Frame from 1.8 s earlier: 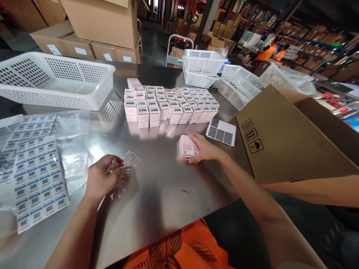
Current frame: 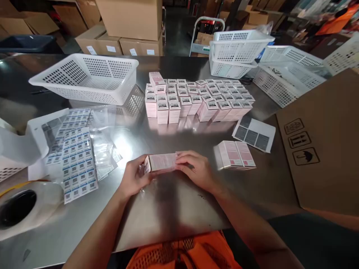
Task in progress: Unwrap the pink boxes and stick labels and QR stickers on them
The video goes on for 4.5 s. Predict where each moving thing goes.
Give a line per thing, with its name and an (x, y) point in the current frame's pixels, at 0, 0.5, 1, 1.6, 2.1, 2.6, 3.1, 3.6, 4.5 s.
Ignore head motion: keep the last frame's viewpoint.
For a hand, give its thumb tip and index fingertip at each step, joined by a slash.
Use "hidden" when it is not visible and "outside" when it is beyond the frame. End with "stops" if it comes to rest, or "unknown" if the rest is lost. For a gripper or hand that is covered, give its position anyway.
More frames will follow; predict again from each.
pink box: (163, 163) (156, 165) (158, 165) (202, 162) (216, 158) (219, 162) (220, 161) stops
pink box: hidden hidden hidden hidden hidden hidden (174, 114) (157, 151) (150, 165)
crumpled clear plastic wrap: (144, 178) (147, 183) (141, 173) (141, 179) (142, 179) (149, 175) (166, 175) (143, 191) (132, 183)
left hand: (156, 174)/(156, 164) (144, 149)/(146, 151) (134, 146)/(134, 161) (137, 165)/(122, 167) (139, 166)/(128, 164) (145, 163)/(130, 166) (166, 177)/(163, 177) (159, 172)/(160, 156) (139, 152)/(143, 153)
right hand: (178, 164)/(175, 164) (174, 183)/(166, 180) (168, 180)/(174, 162) (206, 155)/(204, 136) (221, 175)/(209, 142) (223, 170)/(212, 139) (176, 119)/(172, 113) (164, 174)/(161, 171) (180, 185)/(182, 184)

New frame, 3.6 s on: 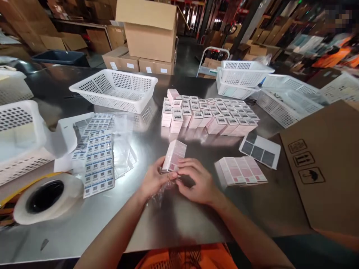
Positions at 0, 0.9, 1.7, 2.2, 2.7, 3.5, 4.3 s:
pink box: (174, 156) (167, 169) (182, 163) (175, 163) (185, 165) (222, 162) hidden
crumpled clear plastic wrap: (161, 191) (151, 183) (166, 186) (160, 191) (168, 191) (168, 173) (169, 169)
left hand: (177, 175)/(176, 162) (159, 155)/(160, 157) (173, 166)/(158, 173) (156, 159)/(154, 163) (171, 164)/(173, 171) (174, 174)/(161, 175) (171, 174)/(170, 174)
right hand: (181, 177)/(179, 174) (199, 186)/(199, 187) (192, 158)/(193, 153) (191, 172)/(190, 148) (184, 173)/(183, 161) (225, 153)/(217, 147) (191, 136)/(188, 124)

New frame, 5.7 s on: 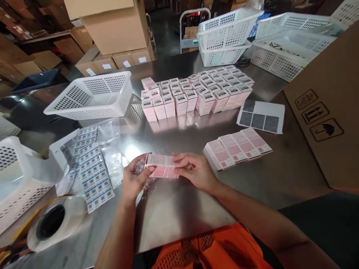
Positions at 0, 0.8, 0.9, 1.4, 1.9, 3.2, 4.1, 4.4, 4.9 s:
pink box: (163, 166) (158, 165) (159, 164) (163, 158) (164, 164) (175, 145) (199, 157) (206, 166) (201, 162)
crumpled clear plastic wrap: (145, 179) (139, 182) (143, 181) (146, 176) (145, 190) (122, 172) (110, 171) (147, 157) (155, 159)
left hand: (154, 165)/(149, 156) (142, 154)/(145, 161) (143, 154)/(144, 163) (136, 155)/(136, 168) (136, 178)/(128, 182) (143, 163)/(131, 158) (119, 166)/(121, 163) (146, 162)/(140, 154) (154, 163)/(154, 162)
right hand: (173, 171)/(177, 169) (176, 168)/(184, 175) (176, 163)/(183, 173) (172, 164)/(178, 163) (175, 160)/(176, 167) (179, 151)/(185, 148) (211, 165)/(197, 147) (200, 155)/(186, 147) (203, 171)/(186, 143)

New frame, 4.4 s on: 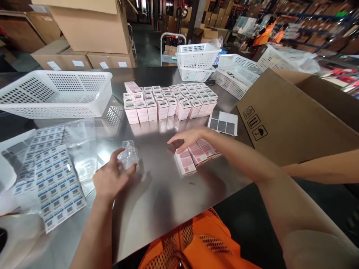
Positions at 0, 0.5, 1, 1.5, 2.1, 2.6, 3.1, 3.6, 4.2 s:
pink box: (185, 161) (180, 158) (185, 152) stops
pink box: (132, 87) (132, 87) (132, 87) (120, 92) (150, 171) (156, 163) (147, 170) (135, 178) (150, 160)
crumpled clear plastic wrap: (128, 157) (136, 159) (137, 163) (121, 153) (127, 180) (133, 170) (119, 182) (107, 190) (127, 178)
left hand: (128, 161)/(121, 154) (135, 164)/(135, 163) (142, 160)/(139, 166) (125, 151)/(124, 146) (143, 186)/(145, 174) (148, 170)/(143, 165) (136, 166)/(133, 168) (121, 168)/(119, 173) (132, 159)/(132, 164)
right hand: (180, 152)/(167, 146) (182, 167)/(167, 143) (148, 119)/(147, 101) (117, 104)/(126, 91) (161, 171)/(157, 152) (162, 165)/(167, 166) (163, 174)/(163, 179) (173, 176)/(178, 180) (173, 155)/(172, 155)

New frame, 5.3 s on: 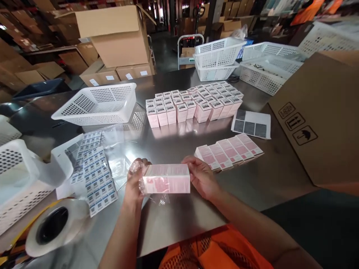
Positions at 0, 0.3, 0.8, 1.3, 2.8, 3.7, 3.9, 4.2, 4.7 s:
pink box: (167, 179) (169, 188) (178, 178) (163, 170) (196, 167) (197, 165) (197, 165) (197, 165) hidden
pink box: hidden hidden hidden hidden hidden hidden hidden (223, 111) (198, 121)
crumpled clear plastic wrap: (147, 185) (150, 168) (154, 177) (158, 195) (178, 187) (189, 193) (189, 193) (183, 189) (164, 173)
left hand: (147, 168)/(139, 172) (152, 167)/(147, 171) (168, 183)/(160, 162) (151, 180)/(156, 168) (175, 191)/(179, 169) (185, 197)/(189, 171) (185, 197)/(189, 172) (180, 191)/(188, 179) (163, 175)/(169, 164)
right hand: (190, 163)/(184, 164) (193, 160)/(188, 168) (197, 157)/(195, 165) (195, 153)/(190, 154) (213, 186)/(196, 148) (225, 180)/(210, 145) (222, 180)/(210, 146) (213, 147)/(211, 119) (199, 125)/(199, 115)

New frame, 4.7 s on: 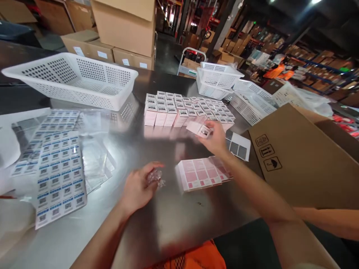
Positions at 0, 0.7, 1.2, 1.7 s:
pink box: (199, 130) (161, 178) (149, 172) hidden
crumpled clear plastic wrap: (155, 179) (134, 187) (125, 188) hidden
left hand: (154, 181)/(162, 169) (148, 192)/(147, 178) (129, 162)/(133, 162) unknown
right hand: (198, 134)/(201, 125) (177, 166)/(167, 159) (179, 175)/(174, 180) (203, 158)/(217, 139)

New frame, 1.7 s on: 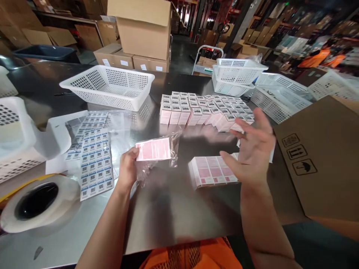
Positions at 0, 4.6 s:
right hand: (216, 153)/(229, 132) (205, 193)/(188, 172)

